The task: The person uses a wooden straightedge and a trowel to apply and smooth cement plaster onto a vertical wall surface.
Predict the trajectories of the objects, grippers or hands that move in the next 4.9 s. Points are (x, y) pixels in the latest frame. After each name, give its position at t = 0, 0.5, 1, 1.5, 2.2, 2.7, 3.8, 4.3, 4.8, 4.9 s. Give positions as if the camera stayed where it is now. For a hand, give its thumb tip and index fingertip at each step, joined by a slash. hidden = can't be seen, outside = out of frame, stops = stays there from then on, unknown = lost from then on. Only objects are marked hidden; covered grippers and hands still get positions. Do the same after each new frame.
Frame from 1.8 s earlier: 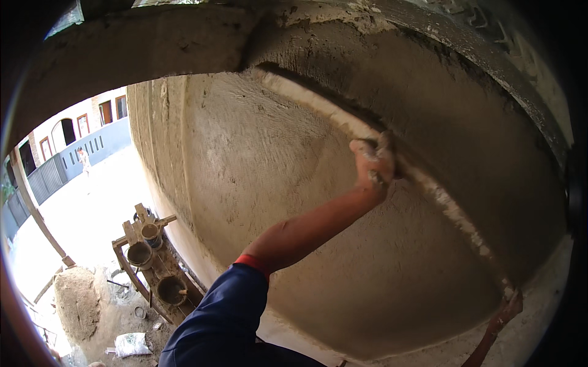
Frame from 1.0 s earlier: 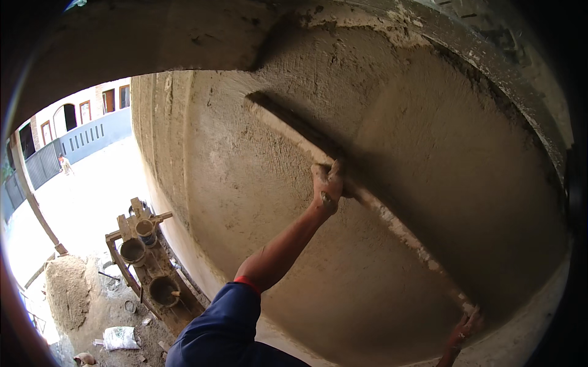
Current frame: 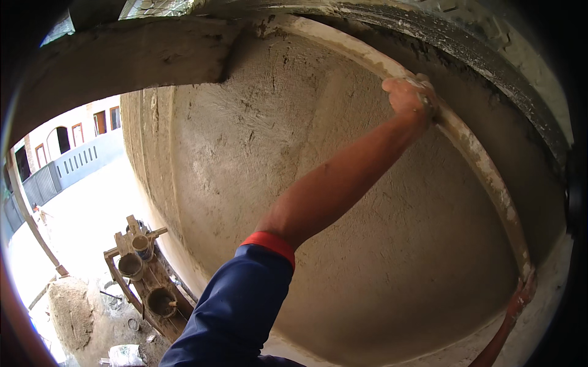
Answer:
long wooden straightedge: (446, 119) (457, 118) (336, 197) (305, 212) (376, 118) (427, 98) (272, 238) (281, 195) (304, 195) (282, 199)
left hand: (427, 103)/(412, 85) (458, 122)/(445, 118) (306, 176)/(300, 178) (270, 184)/(270, 188) (342, 82)/(335, 81) (409, 73)/(392, 75) (233, 210)/(236, 215) (244, 165)/(243, 172) (269, 167)/(270, 175) (241, 168)/(247, 174)
right hand: (525, 279)/(535, 267) (522, 294)/(532, 287) (476, 311)/(490, 302) (437, 308)/(448, 295) (501, 269)/(512, 257) (521, 271)/(532, 258) (384, 309)/(387, 294) (415, 300)/(424, 283) (438, 309)/(450, 297) (415, 302)/(427, 288)

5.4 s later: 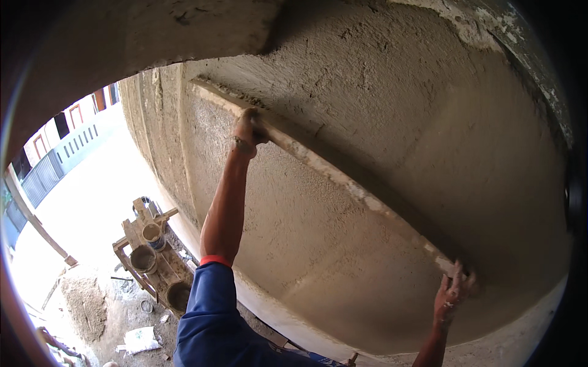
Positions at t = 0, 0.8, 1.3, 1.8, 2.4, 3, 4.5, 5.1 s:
long wooden straightedge: (331, 167) (456, 170) (484, 139) (471, 154) (409, 180) (478, 145) (329, 266) (269, 222)
left hand: (252, 108)/(261, 114) (442, 126)/(418, 130) (469, 109)/(447, 95) (469, 121)/(448, 118) (382, 138)/(375, 145) (465, 108)/(440, 101) (285, 237)/(289, 246) (231, 189)/(236, 198)
right hand: (447, 279)/(458, 261) (509, 301)/(519, 293) (521, 291)/(531, 283) (510, 303)/(521, 296) (497, 300)/(508, 290) (527, 292)/(537, 282) (430, 328)/(436, 316) (364, 307)/(368, 295)

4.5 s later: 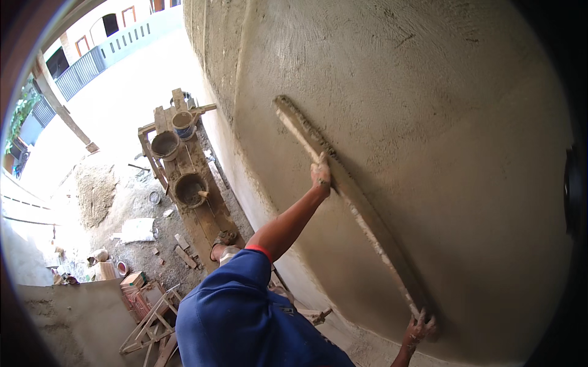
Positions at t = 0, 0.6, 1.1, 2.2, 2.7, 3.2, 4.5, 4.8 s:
long wooden straightedge: (354, 200) (310, 130) (335, 39) (421, 52) (462, 99) (492, 117) (403, 104) (454, 119)
left hand: (322, 151)/(320, 164) (281, 86)/(283, 98) outside outside (424, 31)/(415, 39) (469, 70)/(472, 75) (355, 33)/(351, 39) (421, 50)/(410, 54)
right hand: (414, 319)/(426, 309) (369, 261)/(379, 250) (387, 217)/(408, 206) (477, 271)/(496, 262) (493, 313)/(507, 308) (496, 320)/(509, 317) (459, 283)/(477, 271) (480, 309)/(496, 301)

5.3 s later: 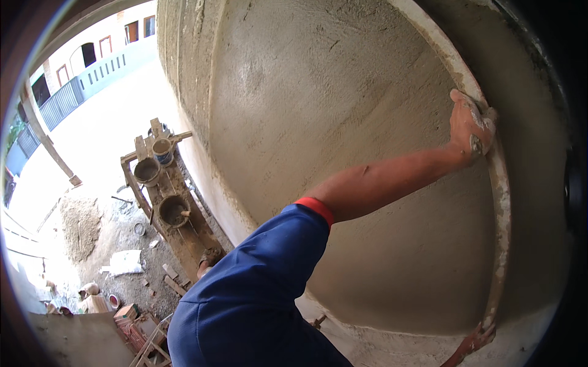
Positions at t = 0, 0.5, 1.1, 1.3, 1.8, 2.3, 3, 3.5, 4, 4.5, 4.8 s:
long wooden straightedge: (492, 142) (330, 224) (242, 199) (227, 162) (171, 142) (116, 146) (127, 186) (126, 187) (123, 181) (115, 161) (121, 165)
left hand: (482, 112)/(460, 99) (268, 175)/(274, 179) (200, 206)/(203, 205) (200, 194)/(191, 191) (189, 148)/(167, 149) (135, 150)/(123, 151) (123, 183)/(127, 181) (166, 190)/(168, 191) (125, 177)/(123, 177) (101, 157)/(94, 156) (101, 156)/(95, 152)
right hand: (483, 326)/(494, 324) (450, 339)/(463, 318) (312, 196)/(294, 174) (243, 147)/(230, 131) (162, 123)/(165, 122) (233, 207)/(225, 193) (283, 268)/(290, 274) (284, 268)/(289, 277) (283, 262)/(289, 267) (237, 229)/(235, 229) (205, 211)/(207, 205)

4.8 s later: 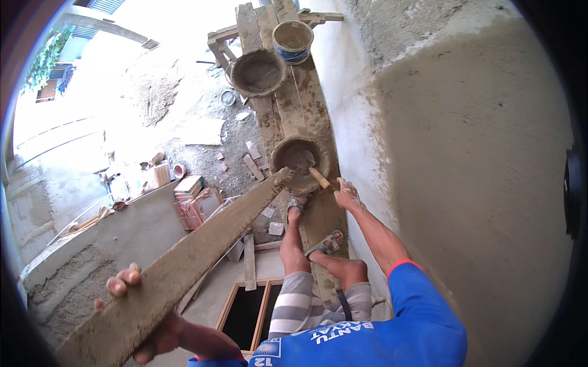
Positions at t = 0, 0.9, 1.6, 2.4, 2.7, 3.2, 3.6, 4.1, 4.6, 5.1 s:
long wooden straightedge: (179, 266) (184, 278) (182, 276) (118, 235) (143, 193) (139, 279) (120, 276) (155, 299) (125, 273) outside
wooden-handled steel trowel: (315, 173) (268, 263) (295, 180) (299, 150) (257, 118) (163, 179) (314, 264) (292, 204) (316, 187) (386, 244)
left hand: outside/(98, 297) (204, 332)/(150, 269) outside/(105, 314) (170, 259)/(117, 232) (248, 257)/(152, 228) (210, 366)/(102, 305) (167, 309)/(116, 266) outside unknown
right hand: (336, 191)/(340, 177) (312, 291)/(306, 265) (302, 210)/(306, 194) (294, 234)/(293, 193) (250, 233)/(259, 185) (246, 278)/(224, 228) (311, 298)/(322, 264) (296, 229)/(299, 209) (315, 212)/(321, 196) (376, 262)/(382, 253)

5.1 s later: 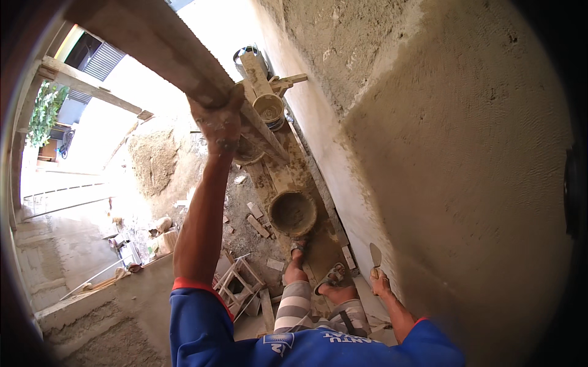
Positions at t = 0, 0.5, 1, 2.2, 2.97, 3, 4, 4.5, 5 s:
long wooden straightedge: (202, 78) (294, 21) (323, 28) (287, 86) stops
wooden-handled steel trowel: (376, 261) (374, 277) hidden hidden (382, 309) (381, 310) (301, 206) (310, 205) (325, 216)
round black mortar bucket: (292, 213) (292, 213) (292, 213) (292, 213) (292, 213) (292, 213) (294, 207) (301, 204) (317, 216)
left hand: (242, 88)/(205, 78) (302, 49)/(279, 36) (323, 49)/(305, 34) (314, 192)/(305, 181) (279, 258)/(272, 255) (278, 260)/(271, 258) (288, 224)/(286, 220) (292, 224)/(291, 217) (297, 231)/(293, 217)
right hand: (371, 278)/(376, 270) (368, 296)/(374, 289) (375, 299)/(381, 298) (382, 283)/(383, 286) (382, 325)/(383, 324) (381, 327)/(382, 325) (308, 210)/(310, 209) (318, 210)/(316, 205) (339, 227)/(336, 222)

